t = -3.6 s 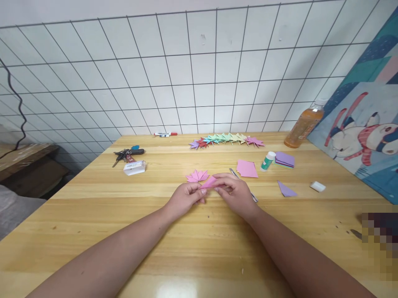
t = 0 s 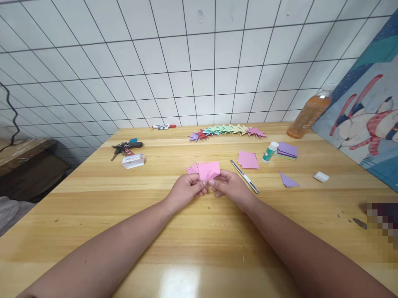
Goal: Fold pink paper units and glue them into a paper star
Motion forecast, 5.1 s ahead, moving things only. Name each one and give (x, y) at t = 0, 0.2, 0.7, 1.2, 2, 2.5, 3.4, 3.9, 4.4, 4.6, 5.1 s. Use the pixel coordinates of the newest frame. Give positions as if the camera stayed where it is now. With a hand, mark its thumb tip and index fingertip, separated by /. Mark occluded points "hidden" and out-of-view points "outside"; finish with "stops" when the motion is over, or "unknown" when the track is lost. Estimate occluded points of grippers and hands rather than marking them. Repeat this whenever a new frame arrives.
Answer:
pink folded paper unit: (209, 171) (210, 173) (211, 173) (211, 175) (213, 172) (216, 170) (207, 174) (203, 176) (212, 178) (211, 179) (215, 172)
right hand: (210, 181)/(210, 175) (210, 180)/(211, 181) (209, 180)/(215, 182) (210, 179)/(211, 180) (215, 175)/(216, 179) (216, 172)/(218, 178) (205, 184)/(206, 183) (220, 172)/(223, 177) (209, 183)/(208, 181) (210, 183)/(209, 183) (214, 176)/(215, 178)

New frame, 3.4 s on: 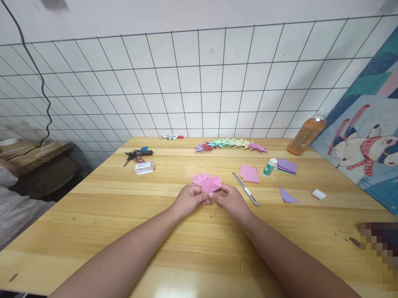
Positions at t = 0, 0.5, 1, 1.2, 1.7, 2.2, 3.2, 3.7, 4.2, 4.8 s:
pink folded paper unit: (211, 185) (207, 186) (216, 189) (215, 189) (218, 183) (216, 194) (215, 200) stops
right hand: (209, 194)/(209, 193) (223, 183)/(226, 188) (213, 192)/(212, 191) (213, 192)/(212, 192) (217, 187)/(218, 189) (215, 196)/(216, 193) (216, 196)/(210, 195) (213, 194)/(212, 196) (212, 195)/(212, 199) (213, 195)/(213, 200)

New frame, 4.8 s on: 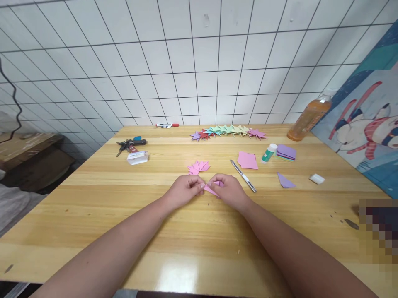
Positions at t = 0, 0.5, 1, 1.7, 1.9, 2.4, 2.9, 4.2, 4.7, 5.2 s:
pink folded paper unit: (211, 189) (210, 189) (209, 189) (209, 182) (208, 183) (209, 195) (207, 198) stops
left hand: (206, 186)/(205, 190) (205, 186)/(206, 190) (203, 187)/(203, 191) (207, 179)/(210, 182) (208, 181)/(211, 182) (209, 192)/(202, 200) (211, 195)/(206, 202) (210, 195)/(202, 202) (209, 196)/(201, 203) (210, 195)/(203, 200)
right hand: (210, 183)/(209, 188) (211, 185)/(208, 188) (211, 186)/(210, 188) (211, 175)/(212, 181) (211, 176)/(211, 180) (207, 183)/(206, 184) (209, 180)/(207, 184) (209, 179)/(207, 182) (208, 182)/(208, 184) (208, 184)/(208, 184)

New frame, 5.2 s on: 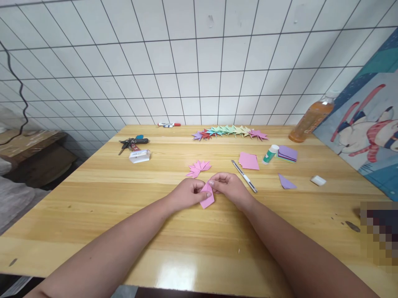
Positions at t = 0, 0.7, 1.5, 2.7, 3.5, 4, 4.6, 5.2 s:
pink folded paper unit: (207, 197) (207, 196) (205, 188) (207, 177) stops
left hand: (211, 194)/(204, 199) (212, 195)/(205, 200) (209, 183)/(203, 192) (208, 183)/(210, 186) (208, 180)/(207, 186) (210, 184)/(209, 190) (206, 182)/(207, 189) (207, 182)/(206, 190)

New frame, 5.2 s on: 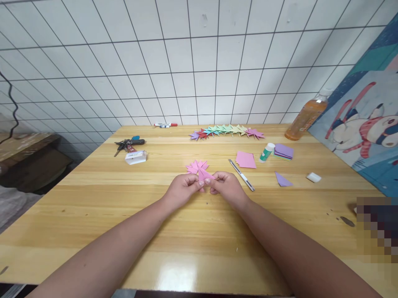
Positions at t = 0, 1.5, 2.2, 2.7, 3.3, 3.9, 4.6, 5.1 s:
pink folded paper unit: (205, 176) (205, 185) (205, 189) (204, 179) (205, 181) (206, 182) (206, 179) (206, 183)
right hand: (204, 181)/(210, 184) (204, 185)/(207, 184) (210, 175)/(211, 185) (207, 182)/(209, 183) (207, 187)/(205, 180) (207, 188)/(206, 175) (210, 176)/(209, 184) (209, 186)/(206, 183)

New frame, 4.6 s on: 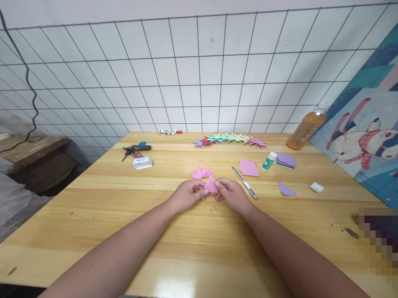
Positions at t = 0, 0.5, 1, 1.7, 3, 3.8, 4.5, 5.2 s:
pink folded paper unit: (211, 185) (211, 190) (210, 188) (208, 191) (211, 186) (211, 182) (209, 188) (212, 195)
left hand: (211, 191)/(211, 193) (209, 188)/(209, 196) (209, 187)/(208, 182) (211, 191)/(211, 188) (212, 192)/(214, 188) (208, 187)/(206, 194) (210, 191)/(208, 198) (212, 199)/(210, 204)
right hand: (214, 183)/(213, 190) (213, 193)/(211, 190) (213, 195)/(213, 168) (214, 192)/(209, 171) (213, 192)/(213, 170) (218, 179)/(213, 177) (211, 188)/(211, 192) (213, 185)/(215, 188)

